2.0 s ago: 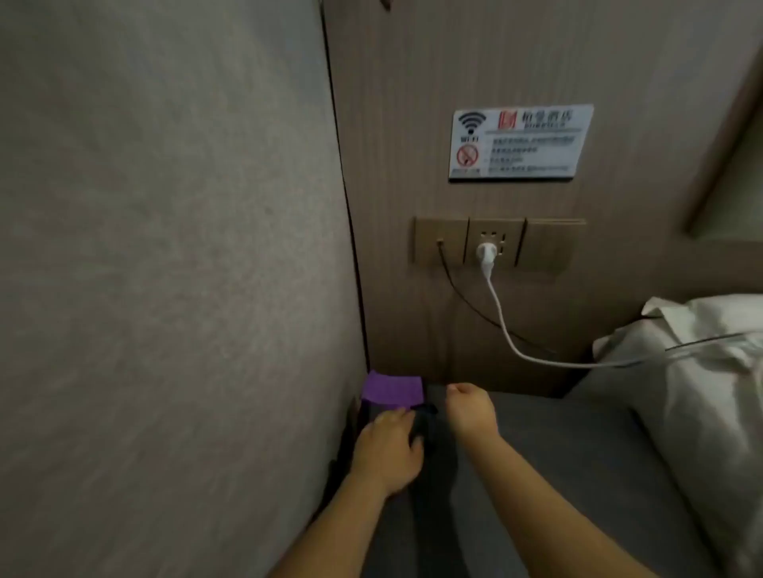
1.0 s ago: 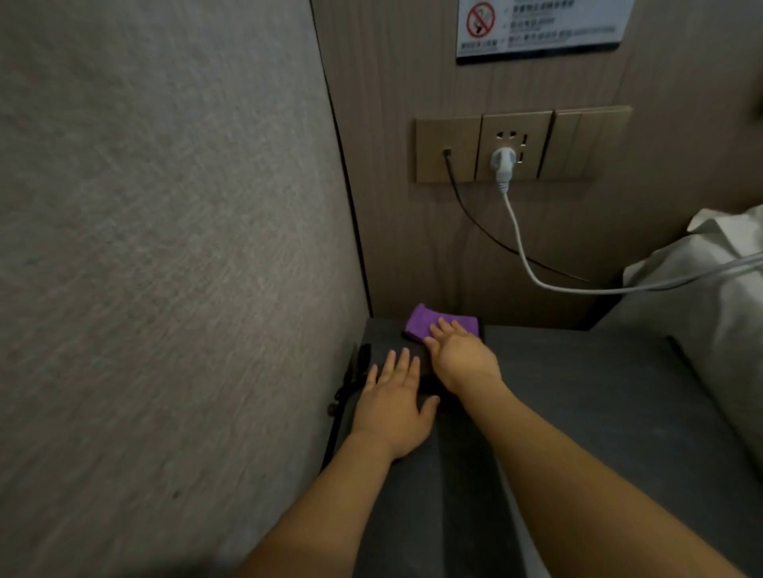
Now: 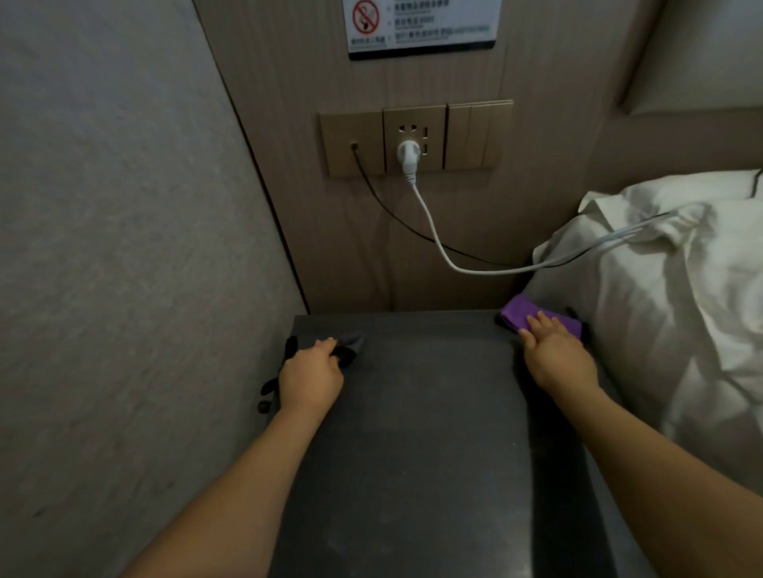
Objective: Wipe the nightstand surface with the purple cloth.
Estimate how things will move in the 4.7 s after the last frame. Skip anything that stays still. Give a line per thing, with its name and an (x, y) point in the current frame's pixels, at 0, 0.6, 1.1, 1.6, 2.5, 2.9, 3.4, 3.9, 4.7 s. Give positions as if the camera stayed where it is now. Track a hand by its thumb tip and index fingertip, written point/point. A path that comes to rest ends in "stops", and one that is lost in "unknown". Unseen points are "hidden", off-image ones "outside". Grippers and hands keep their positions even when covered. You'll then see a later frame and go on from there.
purple cloth: (540, 319) (444, 329) (317, 343) (431, 341) (502, 356) (351, 366) (313, 389) (544, 360) (445, 385)
dark gray cloth with black trim: (323, 354) (299, 303) (298, 290) (315, 334) stops
left hand: (329, 352)/(332, 332) (298, 309)/(301, 300) (289, 293)/(294, 277) (333, 350)/(328, 317) (324, 336)/(318, 336) (318, 333)/(318, 341) (326, 336)/(321, 339) (328, 363)/(327, 331) (326, 357)/(330, 334)
right hand: (522, 328)/(532, 313) (419, 342)/(432, 323) (283, 365)/(287, 339) (425, 354)/(416, 335) (480, 373)/(483, 348) (326, 387)/(337, 357) (307, 410)/(301, 382) (538, 382)/(530, 358) (424, 405)/(428, 374)

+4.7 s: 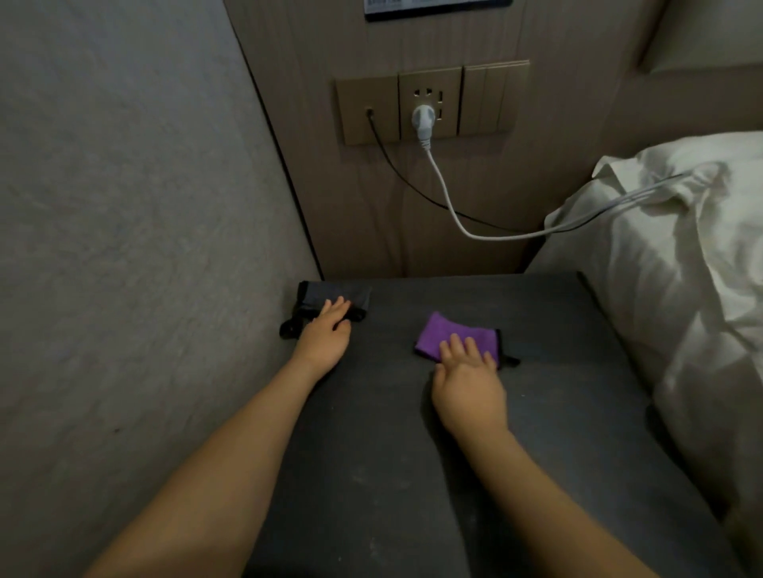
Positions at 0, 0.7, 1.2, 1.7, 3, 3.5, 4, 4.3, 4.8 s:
purple cloth: (459, 341) (324, 379) (477, 359) (582, 358) (366, 413) (562, 373) (613, 386) (592, 396) (366, 397)
left hand: (346, 319)/(348, 298) (341, 313)/(347, 301) (347, 335)/(344, 301) (338, 347)/(344, 327) (335, 340)/(343, 326) (343, 354)/(345, 327) (340, 358)/(343, 331) (339, 364)/(342, 334) (334, 350)/(342, 341)
right hand: (439, 360)/(443, 333) (318, 405)/(310, 376) (474, 382)/(461, 357) (565, 387)/(566, 362) (358, 444)/(347, 419) (556, 397)/(545, 374) (599, 409)/(597, 382) (571, 417)/(575, 390) (344, 421)/(350, 387)

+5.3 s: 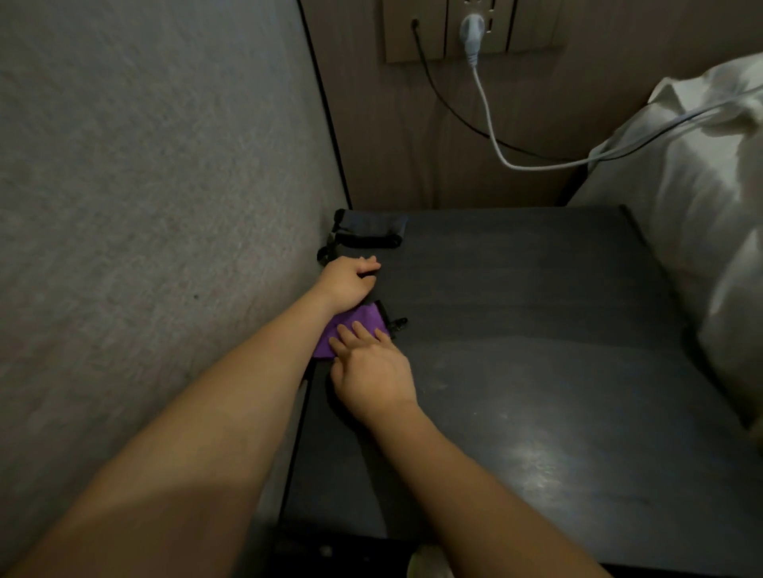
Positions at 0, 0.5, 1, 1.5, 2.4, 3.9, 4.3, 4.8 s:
purple cloth: (352, 330) (532, 327) (666, 335) (490, 338) (371, 371) (416, 373) (346, 396) (510, 393)
left hand: (372, 278)/(377, 263) (371, 286)/(374, 265) (370, 291)/(373, 269) (365, 283)/(373, 272) (377, 300)/(380, 280) (373, 306)/(377, 285) (373, 307)/(380, 286) (374, 315)/(380, 283)
right hand: (337, 356)/(329, 330) (527, 351)/(511, 328) (644, 363)/(645, 336) (465, 360)/(473, 329) (367, 395)/(354, 369) (390, 424)/(388, 414) (335, 452)/(324, 444) (506, 433)/(489, 420)

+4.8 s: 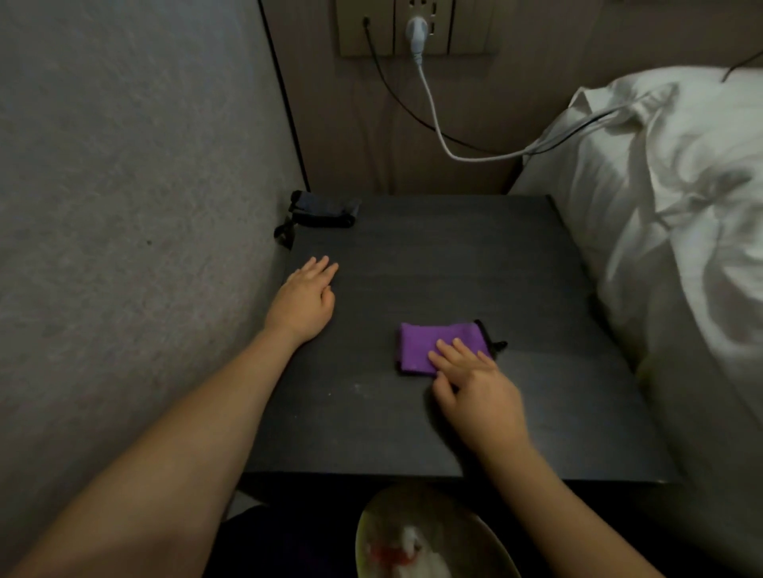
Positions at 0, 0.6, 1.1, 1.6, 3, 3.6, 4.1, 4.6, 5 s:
purple cloth: (445, 347) (607, 347) (435, 353) (290, 367) (597, 390) (325, 376) (360, 393) (629, 396) (469, 392)
left hand: (327, 285)/(333, 257) (322, 288)/(329, 262) (324, 290)/(329, 262) (328, 295)/(331, 264) (323, 303)/(324, 276) (316, 301)/(326, 281) (312, 307)/(324, 279) stops
right hand: (439, 379)/(428, 373) (586, 363)/(589, 348) (409, 391)/(410, 386) (259, 418)/(260, 408) (567, 412)/(578, 388) (291, 429)/(300, 420) (346, 442)/(337, 433) (615, 426)/(613, 401) (437, 442)/(438, 431)

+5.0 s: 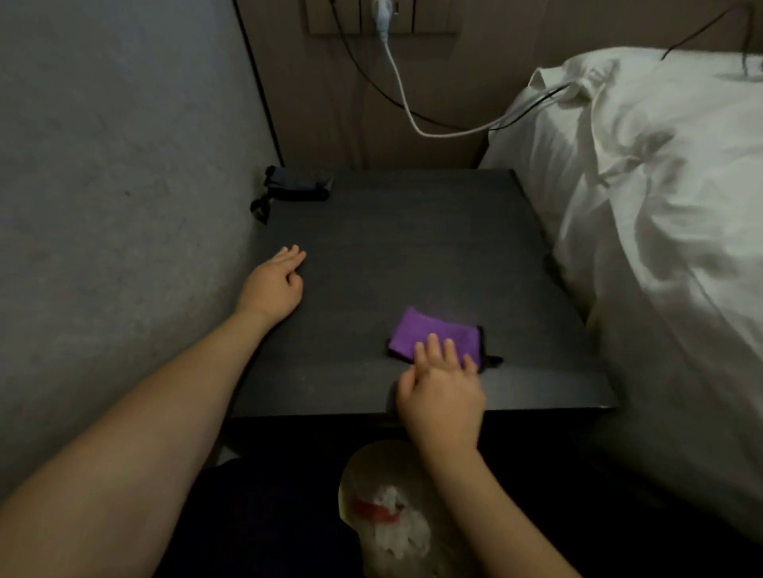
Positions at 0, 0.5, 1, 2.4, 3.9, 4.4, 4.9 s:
purple cloth: (436, 340) (267, 352) (423, 360) (264, 373) (433, 375) (273, 379) (372, 394)
left hand: (291, 272)/(300, 248) (291, 273)/(301, 248) (291, 277)/(300, 250) (287, 292)/(296, 286) (297, 292)/(300, 282) (285, 289)/(298, 282) (300, 310)/(298, 282)
right hand: (406, 382)/(410, 379) (241, 404)/(242, 376) (417, 402)/(404, 398) (234, 451)/(242, 425) (399, 424)/(404, 420) (239, 452)/(251, 427) (360, 446)/(349, 428)

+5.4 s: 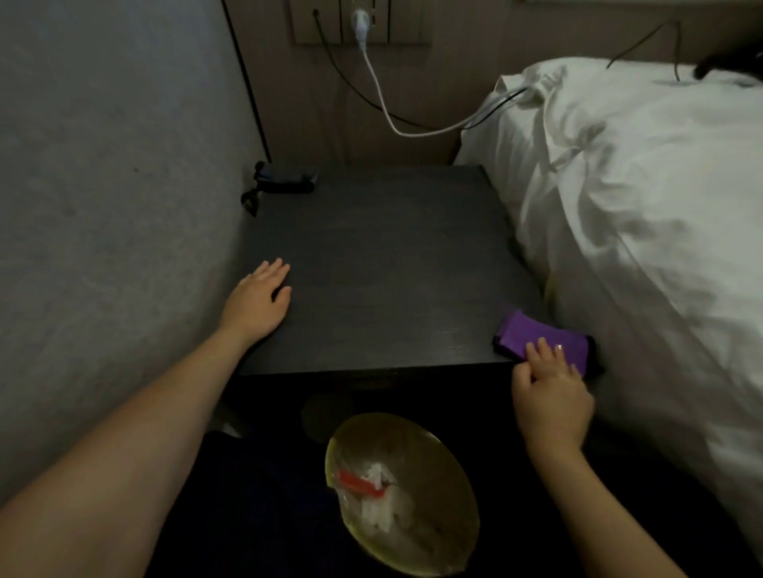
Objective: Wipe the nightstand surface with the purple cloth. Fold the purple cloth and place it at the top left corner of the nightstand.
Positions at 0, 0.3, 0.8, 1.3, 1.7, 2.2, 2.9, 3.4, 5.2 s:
purple cloth: (545, 342) (398, 338) (496, 341) (447, 337) (552, 336) (339, 336) (414, 251) (350, 207) (290, 166)
left hand: (287, 285)/(284, 260) (287, 288)/(284, 259) (289, 288)/(285, 259) (288, 288)/(285, 259) (289, 288)/(284, 259) (284, 286)/(286, 261) (303, 265)/(297, 238) (303, 186)/(299, 161) unknown
right hand: (527, 365)/(532, 349) (372, 380)/(373, 372) (483, 370)/(478, 359) (433, 367)/(429, 356) (539, 356)/(539, 351) (323, 378)/(318, 370) (398, 271)/(403, 257) (343, 226)/(337, 208) (270, 177)/(277, 179)

